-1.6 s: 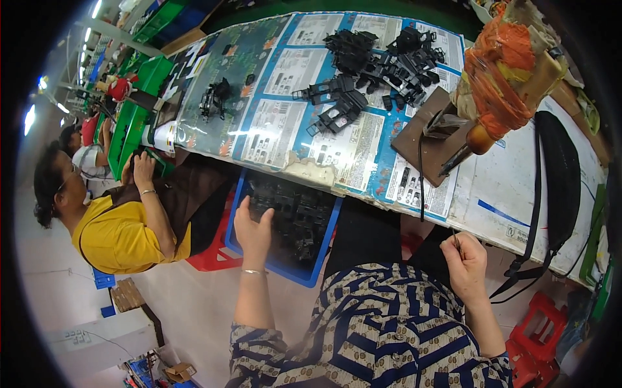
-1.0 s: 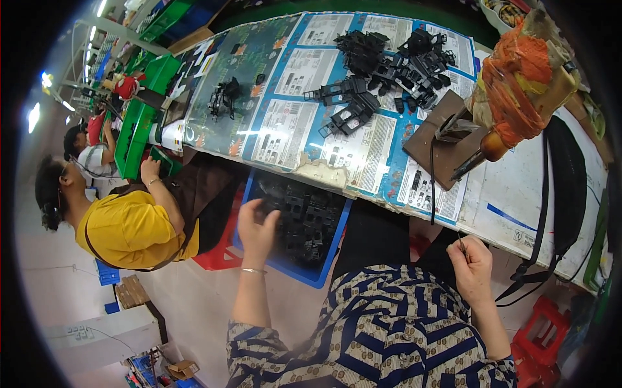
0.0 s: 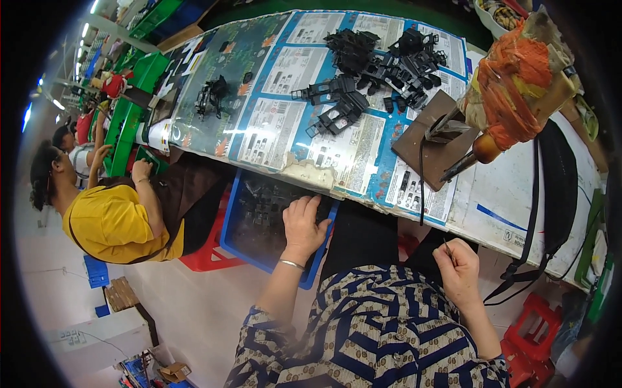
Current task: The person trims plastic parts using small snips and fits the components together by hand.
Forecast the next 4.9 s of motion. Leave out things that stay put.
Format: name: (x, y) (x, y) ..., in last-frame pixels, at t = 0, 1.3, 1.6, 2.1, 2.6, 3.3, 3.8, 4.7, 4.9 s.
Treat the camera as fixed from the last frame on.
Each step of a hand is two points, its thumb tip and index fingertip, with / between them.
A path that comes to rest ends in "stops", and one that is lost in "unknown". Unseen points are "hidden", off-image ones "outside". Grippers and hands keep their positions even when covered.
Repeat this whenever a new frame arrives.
small metal snips: (448, 247) (445, 251) (445, 242) (443, 251) (433, 258) (420, 277) (419, 277) (416, 274) (413, 271)
black plastic chassis part: (335, 117) (343, 156) (396, 247) (412, 274) (402, 271) (396, 279) (394, 279) (391, 278) (388, 275)
left hand: (326, 218)/(321, 202) (329, 172)/(333, 173) (375, 256)/(375, 254) (397, 280)/(405, 257) (395, 268)/(410, 254) (386, 278)/(398, 266) (383, 277)/(396, 264) (382, 273)/(392, 261) (380, 271)/(390, 259)
right hand: (438, 252)/(443, 258) (433, 259)/(433, 254) (430, 251)/(421, 236) (428, 260)/(424, 266) (438, 267)/(434, 262) (421, 286)/(428, 279) (419, 286)/(429, 281) (416, 283)/(426, 276) (415, 280)/(424, 273)

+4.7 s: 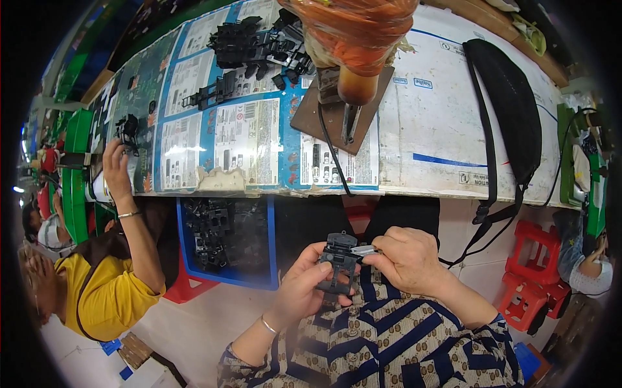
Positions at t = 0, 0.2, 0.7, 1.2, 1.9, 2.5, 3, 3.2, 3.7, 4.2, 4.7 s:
small metal snips: (366, 250) (361, 248) (361, 245) (338, 242) (315, 242) hidden hidden hidden hidden hidden (370, 240)
black plastic chassis part: (339, 262) (335, 259) (339, 263) (318, 262) (300, 253) hidden hidden hidden hidden hidden (339, 260)
left hand: (327, 260)/(337, 242) (324, 258)/(334, 241) (310, 251)/(336, 246) (296, 254)/(312, 242) (286, 264)/(300, 239) (278, 264)/(303, 228) (102, 151)/(116, 131) (317, 300)/(346, 280) (332, 294)/(348, 246) (348, 285)/(350, 227) (339, 271)/(334, 228)
right hand: (368, 260)/(379, 249) (367, 258)/(375, 246) (366, 252)/(373, 248) (341, 250)/(349, 244) (318, 250)/(324, 244) (315, 251)/(324, 243) (331, 251)/(340, 242) (338, 261)/(346, 249) (365, 284)/(371, 267) (383, 272)/(384, 256) (384, 252)/(374, 233)

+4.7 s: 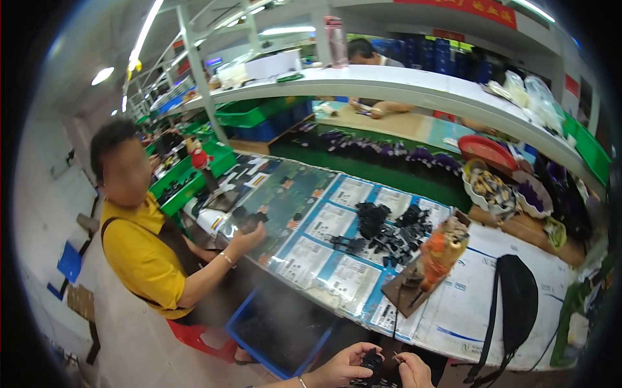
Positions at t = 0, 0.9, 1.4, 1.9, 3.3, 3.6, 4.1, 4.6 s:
small metal snips: (397, 358) (387, 342) (393, 344) (400, 355) (388, 362) (387, 363) stops
black plastic chassis part: (370, 367) (351, 353) (362, 352) (369, 356) (369, 365) stops
left hand: (367, 373)/(377, 348) (351, 360)/(359, 329) (362, 360)/(369, 331) (367, 365)/(377, 338) (361, 375)/(379, 348) (363, 378)/(377, 351) stops
right hand: (403, 365)/(400, 356) (389, 350)/(389, 342) (400, 349)/(397, 348) (406, 358)/(404, 356) (388, 369)/(403, 369) (388, 371)/(403, 371) (388, 372)/(403, 373) (387, 373)/(395, 373)

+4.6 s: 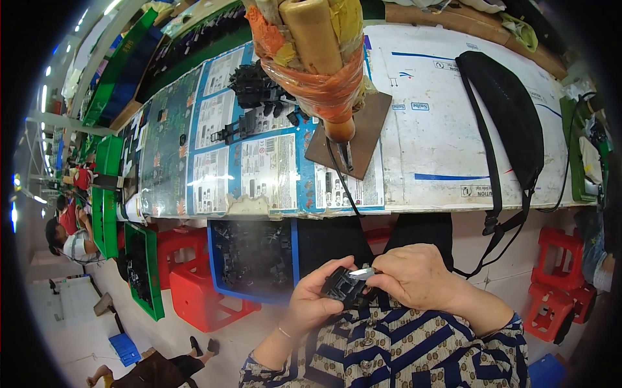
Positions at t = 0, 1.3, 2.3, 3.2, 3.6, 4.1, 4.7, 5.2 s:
small metal snips: (364, 274) (373, 256) (340, 279) stops
black plastic chassis part: (344, 286) (183, 200) (315, 272) (318, 270) (322, 268) stops
left hand: (341, 308)/(350, 256) (173, 211)/(156, 166) (332, 291)/(305, 259) (332, 285)/(306, 260) (332, 283)/(308, 262) (334, 282)/(308, 260) stops
right hand: (371, 282)/(384, 275) (380, 261)/(380, 260) (345, 288)/(354, 275) (349, 291)/(370, 282) (349, 291)/(371, 283) (349, 288)/(369, 280) stops

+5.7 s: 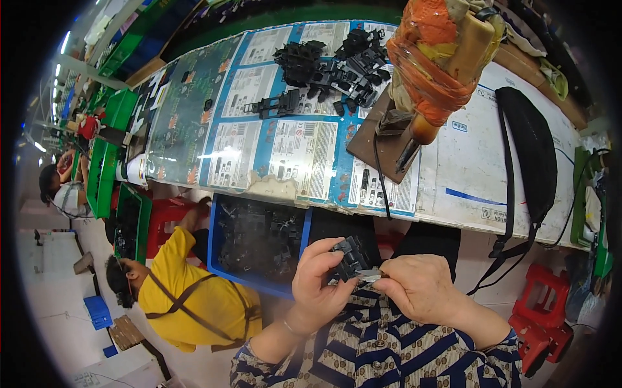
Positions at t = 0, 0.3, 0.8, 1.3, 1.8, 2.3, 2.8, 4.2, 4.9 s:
small metal snips: (370, 275) (370, 275) (376, 279) (391, 270) (384, 261) (382, 263) (374, 275) (382, 281) (382, 282)
black plastic chassis part: (349, 259) (351, 260) (357, 262) (365, 261) (354, 263) (356, 262) (350, 262) (365, 265) (365, 266)
left hand: (358, 275)/(339, 255) (362, 278)/(341, 253) (364, 282)/(346, 254) (374, 278)/(362, 253) (361, 271)/(347, 246) (365, 271)/(352, 246) (356, 278)/(342, 255) (367, 287)/(352, 264) (369, 288)/(353, 264)
right hand: (378, 285)/(390, 279) (376, 286)/(383, 279) (381, 287)/(389, 279) (395, 278)/(401, 273) (387, 268)/(395, 265) (390, 268)/(388, 259) (380, 282)/(387, 274) (388, 291)/(405, 283) (388, 289)/(398, 282)

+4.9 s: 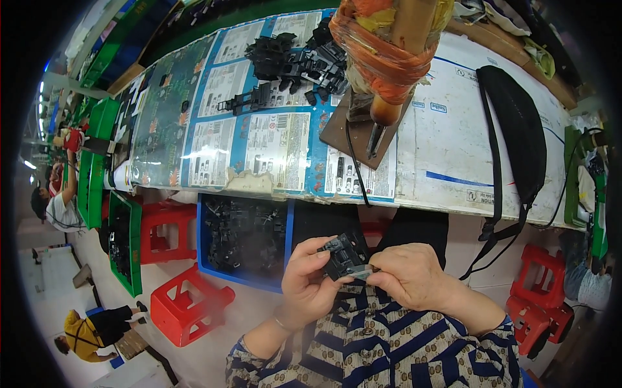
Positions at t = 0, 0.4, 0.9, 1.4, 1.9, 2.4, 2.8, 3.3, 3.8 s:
small metal snips: (363, 272) (364, 271) (367, 269) (381, 257) (369, 265) (392, 247) (390, 268) (387, 264) (387, 263)
left hand: (350, 278)/(329, 255) (355, 280)/(329, 255) (353, 277)/(335, 256) (351, 275)/(336, 251) (351, 275)/(338, 253) (342, 269)/(336, 248) (358, 280)/(348, 249) (356, 273)/(353, 249) (356, 271)/(353, 247)
right hand: (370, 279)/(380, 271) (372, 276)/(376, 274) (373, 275)/(380, 271) (384, 266)/(389, 262) (376, 275)/(394, 268) (393, 261)/(409, 248) (372, 281)/(372, 264) (372, 270)/(372, 260) (375, 268)/(377, 260)

